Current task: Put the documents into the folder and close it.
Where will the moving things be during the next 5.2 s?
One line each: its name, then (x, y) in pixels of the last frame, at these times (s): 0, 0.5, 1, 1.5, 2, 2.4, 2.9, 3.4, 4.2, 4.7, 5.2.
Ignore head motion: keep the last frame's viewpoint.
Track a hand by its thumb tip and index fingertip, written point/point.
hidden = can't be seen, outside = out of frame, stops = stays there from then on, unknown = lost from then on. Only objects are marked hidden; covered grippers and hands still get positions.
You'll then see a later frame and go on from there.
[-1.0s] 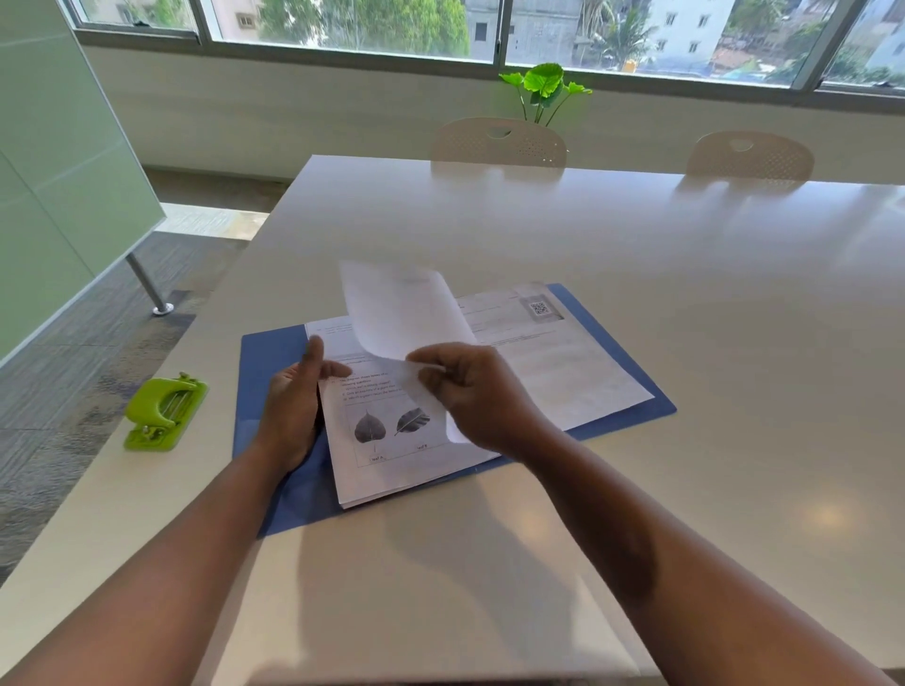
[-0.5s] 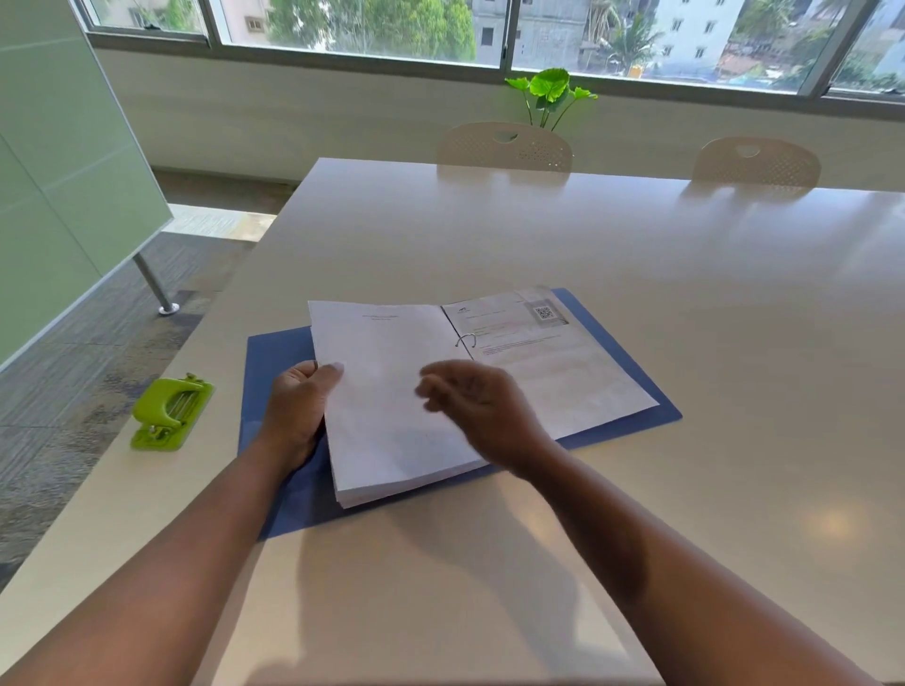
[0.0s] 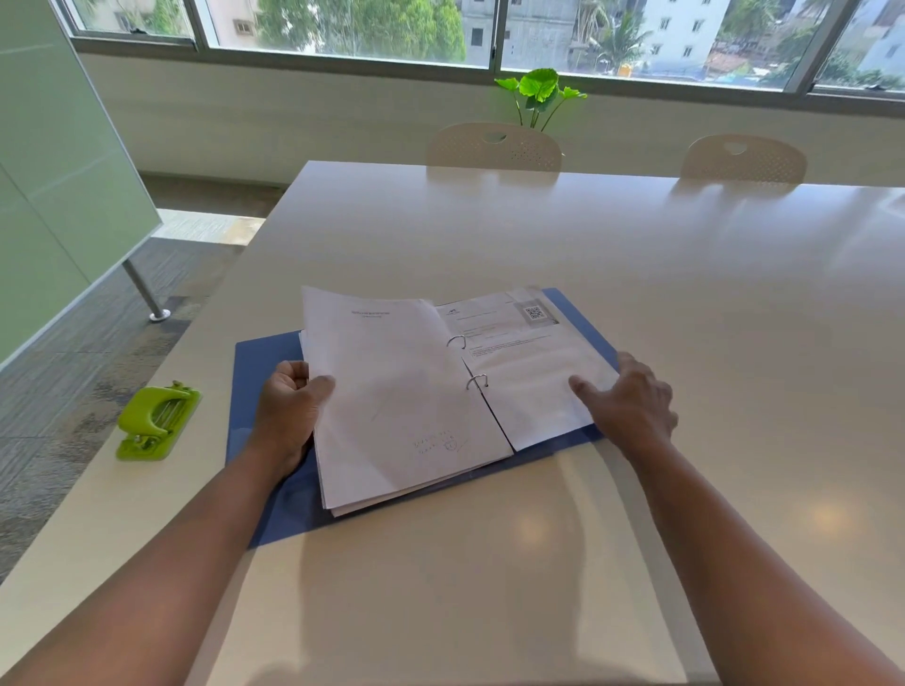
blue ring binder folder: (450, 413) (450, 413) (450, 413) (450, 413) (450, 413) (450, 413) (450, 413) (450, 413) (450, 413) (444, 398) (436, 393)
stack of white printed documents: (400, 400) (398, 405) (400, 407) (394, 411) (396, 402) (396, 405) (396, 399) (435, 305) (542, 356) (533, 373) (540, 391)
left hand: (329, 380)/(320, 374) (324, 386)/(299, 358) (333, 386)/(340, 375) (301, 336)/(340, 386) (330, 373)/(331, 375) (325, 382)/(305, 362) (325, 376)/(323, 369) (387, 268)/(401, 276) (498, 388)/(477, 354) (488, 397)/(476, 356) (466, 391)/(461, 353)
right hand: (574, 379)/(616, 366) (601, 368)/(627, 355) (556, 308)/(551, 331) (412, 392)/(413, 403) (368, 467)/(369, 429) (384, 500)/(388, 405) (379, 485)/(387, 397) (489, 385)/(479, 329) (574, 382)/(588, 362) (601, 373)/(619, 347) (488, 394)/(502, 365)

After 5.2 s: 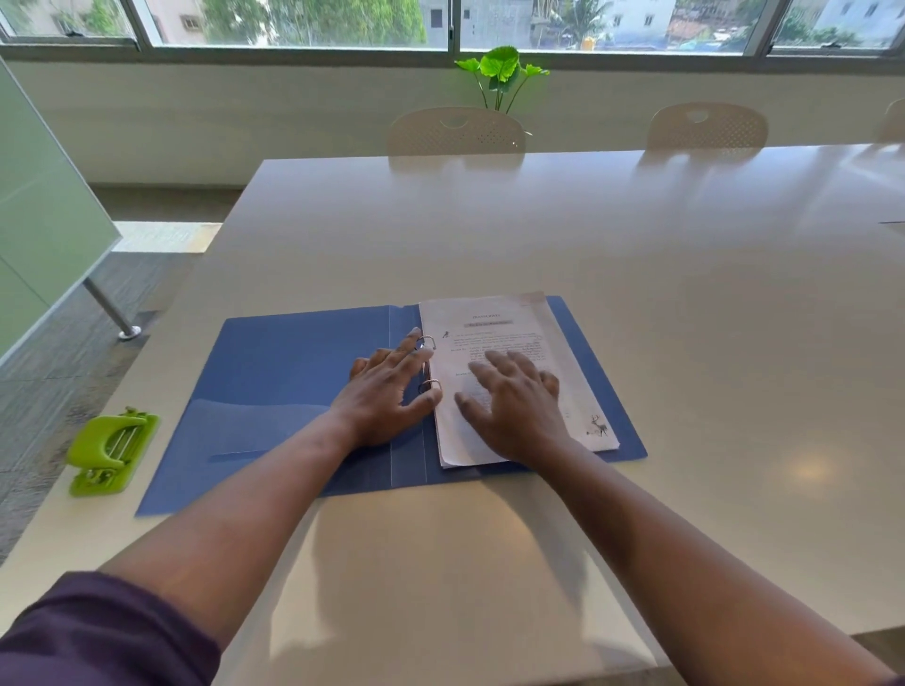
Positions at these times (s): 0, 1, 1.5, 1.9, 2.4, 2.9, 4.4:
blue ring binder folder: (403, 396) (404, 397) (400, 394) (395, 393) (417, 387) (542, 364) (403, 344)
left hand: (438, 389)/(431, 349) (284, 381)/(221, 381) (248, 373)/(210, 373) (182, 306)/(182, 301) (409, 166)/(407, 210) (470, 351)/(464, 331) (365, 349)/(350, 323)
right hand: (460, 391)/(474, 359) (427, 387)/(429, 372) (425, 395)/(424, 384) (424, 395)/(422, 384) (453, 300)/(449, 298) (602, 324)/(600, 295) (475, 353)/(500, 339)

